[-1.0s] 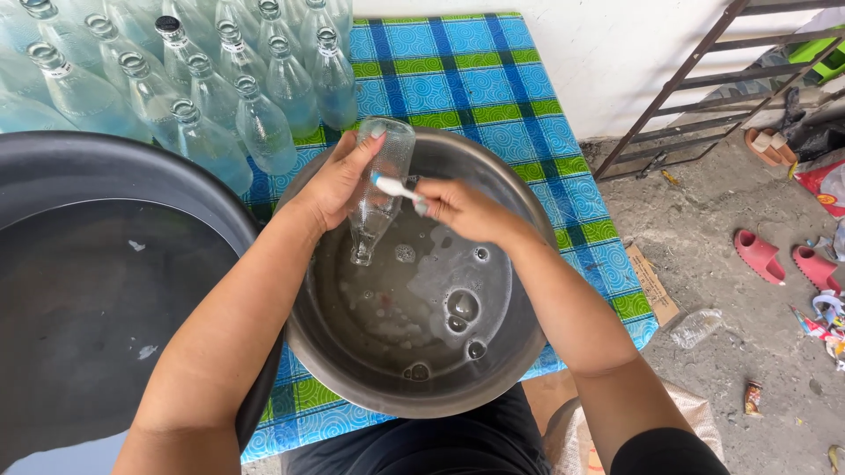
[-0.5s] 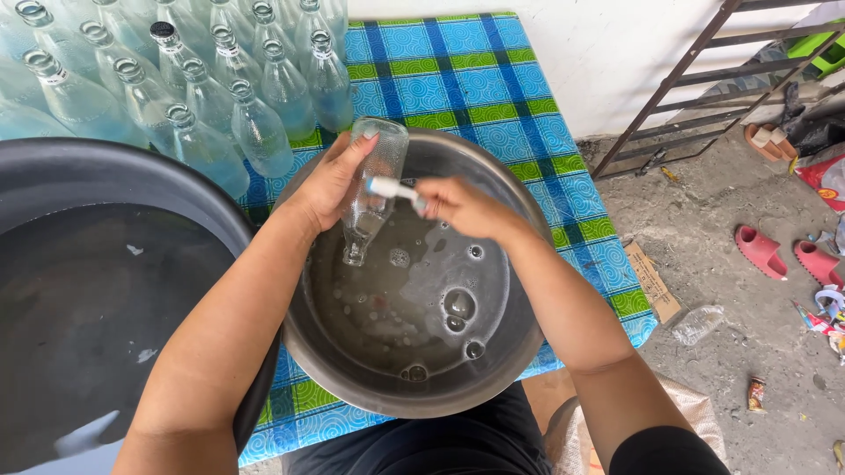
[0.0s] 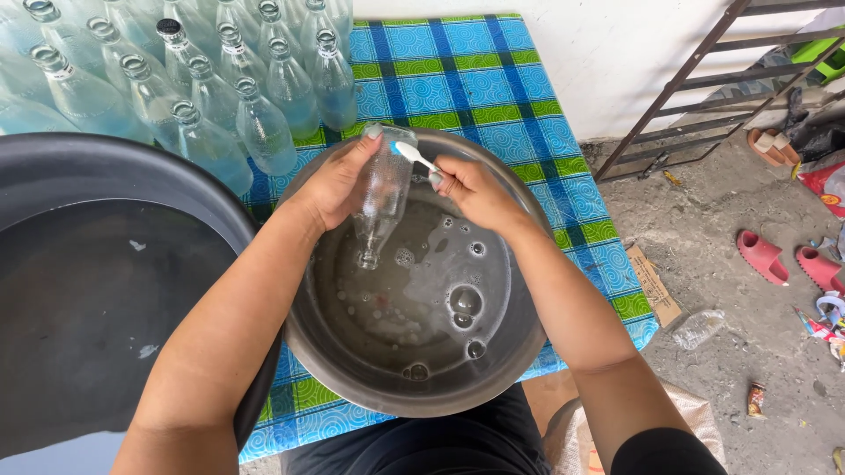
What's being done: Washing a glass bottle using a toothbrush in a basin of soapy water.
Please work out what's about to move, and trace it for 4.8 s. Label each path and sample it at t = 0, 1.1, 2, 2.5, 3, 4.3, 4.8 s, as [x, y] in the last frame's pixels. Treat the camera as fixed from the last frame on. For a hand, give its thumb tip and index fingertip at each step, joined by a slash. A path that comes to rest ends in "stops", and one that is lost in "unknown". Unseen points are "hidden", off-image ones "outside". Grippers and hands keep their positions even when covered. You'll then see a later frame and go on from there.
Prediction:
clear glass bottle: [382, 194] [378, 201] [377, 204] [379, 205] [381, 206] [381, 204] [383, 214]
white and blue toothbrush: [426, 164] [423, 171] [411, 219] [414, 198] [424, 179] [406, 221] [425, 180]
left hand: [386, 127]/[394, 144] [390, 122]/[383, 138] [397, 150]/[376, 146] [391, 151]/[384, 150] [389, 153]/[388, 150] [402, 166]/[377, 162] [396, 149]/[390, 159]
right hand: [432, 178]/[434, 193] [433, 185]/[436, 197] [420, 226]/[428, 235] [423, 208]/[429, 218] [428, 189]/[435, 205] [417, 227]/[418, 238] [427, 191]/[434, 205]

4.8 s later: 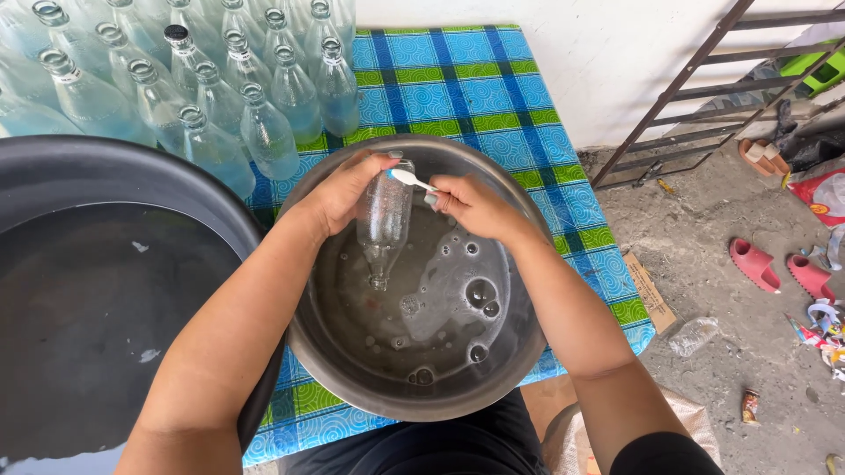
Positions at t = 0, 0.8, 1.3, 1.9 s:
clear glass bottle: [384, 219] [377, 199] [392, 197] [418, 220]
white and blue toothbrush: [426, 186] [441, 241] [438, 216] hidden
left hand: [398, 156]/[392, 165] [393, 150]/[383, 153] [407, 159]/[400, 144] [450, 205]/[416, 172]
right hand: [428, 197]/[434, 211] [456, 251]/[464, 258] [455, 225]/[451, 220] [432, 208]/[424, 206]

